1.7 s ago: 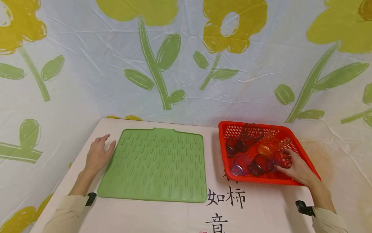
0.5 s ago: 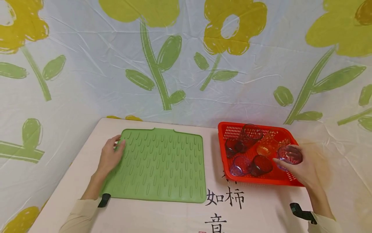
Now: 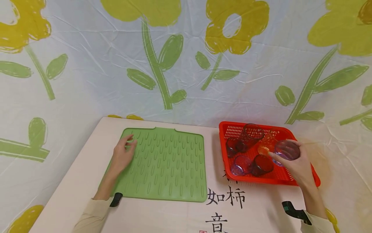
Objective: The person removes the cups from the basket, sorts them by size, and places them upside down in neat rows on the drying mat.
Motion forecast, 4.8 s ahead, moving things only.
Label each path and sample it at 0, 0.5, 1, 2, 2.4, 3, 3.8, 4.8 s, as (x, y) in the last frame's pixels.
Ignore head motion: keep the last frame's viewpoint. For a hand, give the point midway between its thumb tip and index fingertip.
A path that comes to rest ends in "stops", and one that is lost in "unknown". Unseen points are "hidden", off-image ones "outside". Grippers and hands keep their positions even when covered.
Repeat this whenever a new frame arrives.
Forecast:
light blue transparent cup: (285, 152) (266, 147) (244, 145) (207, 145) (195, 146) (190, 147) (184, 148) (181, 142)
left hand: (135, 138) (148, 138) (160, 138) (187, 143) (195, 150) (189, 150) (185, 146) (156, 142)
right hand: (281, 149) (260, 145) (240, 142) (202, 143) (191, 143) (194, 142) (183, 151) (178, 141)

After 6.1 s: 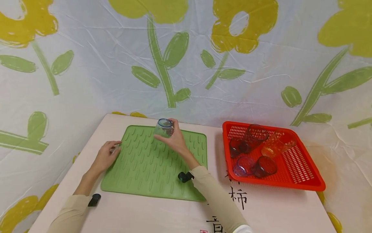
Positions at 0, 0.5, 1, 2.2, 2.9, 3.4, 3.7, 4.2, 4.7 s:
light blue transparent cup: (163, 128) (155, 128) (147, 130) (138, 132) (141, 132) (135, 133) stops
right hand: (162, 128) (154, 127) (145, 129) (137, 132) (139, 132) (134, 132) (135, 133) (143, 137) (151, 143)

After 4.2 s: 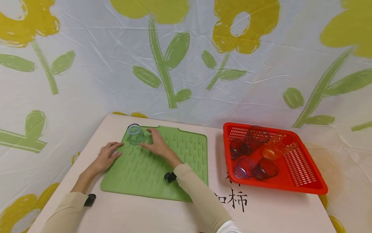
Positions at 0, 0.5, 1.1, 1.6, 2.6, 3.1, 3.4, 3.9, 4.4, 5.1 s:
dark smoky green transparent cup: (266, 168) (266, 168) (266, 168) (266, 168) (266, 168) (266, 168) (266, 168) (265, 168) (267, 165) (271, 155)
right hand: (144, 137) (152, 144) (166, 144) (184, 142) (236, 146) (254, 153) (259, 159) (263, 165) (266, 167) (267, 154)

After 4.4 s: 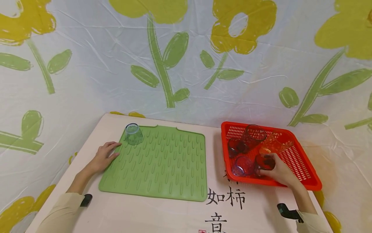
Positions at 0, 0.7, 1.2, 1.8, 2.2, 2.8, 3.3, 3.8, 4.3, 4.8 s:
dark smoky green transparent cup: (264, 163) (268, 153) (259, 146) (237, 141) (221, 139) (198, 138) (188, 140) (182, 143) stops
left hand: (119, 149) (120, 148) (126, 145) (141, 142) (151, 139) (169, 140) (180, 145) (181, 144) (182, 144) (178, 142)
right hand: (263, 165) (264, 152) (254, 145) (233, 140) (217, 138) (196, 139) (186, 141) (180, 140) (185, 138) (184, 144)

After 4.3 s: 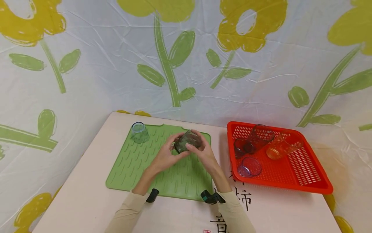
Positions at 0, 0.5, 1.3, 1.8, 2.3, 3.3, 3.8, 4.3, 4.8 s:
dark smoky green transparent cup: (187, 142) (188, 143) (184, 143) (183, 137) (177, 131) (165, 129) (160, 133) stops
left hand: (188, 143) (183, 141) (185, 141) (167, 140) (146, 144) (125, 149) (127, 151) stops
right hand: (190, 138) (189, 144) (180, 145) (180, 138) (175, 131) (163, 129) (157, 132) (155, 133) (161, 134)

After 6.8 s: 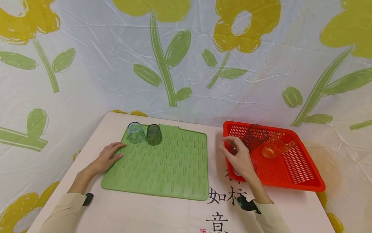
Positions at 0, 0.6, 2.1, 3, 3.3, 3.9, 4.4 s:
blue-violet transparent cup: (245, 165) (244, 163) (249, 153) (232, 142) (220, 140) (199, 138) (188, 138)
left hand: (124, 150) (124, 151) (124, 151) (130, 145) (139, 142) (160, 139) (176, 142)
right hand: (222, 144) (242, 155) (247, 151) (226, 140) (215, 138) (194, 137) (183, 136)

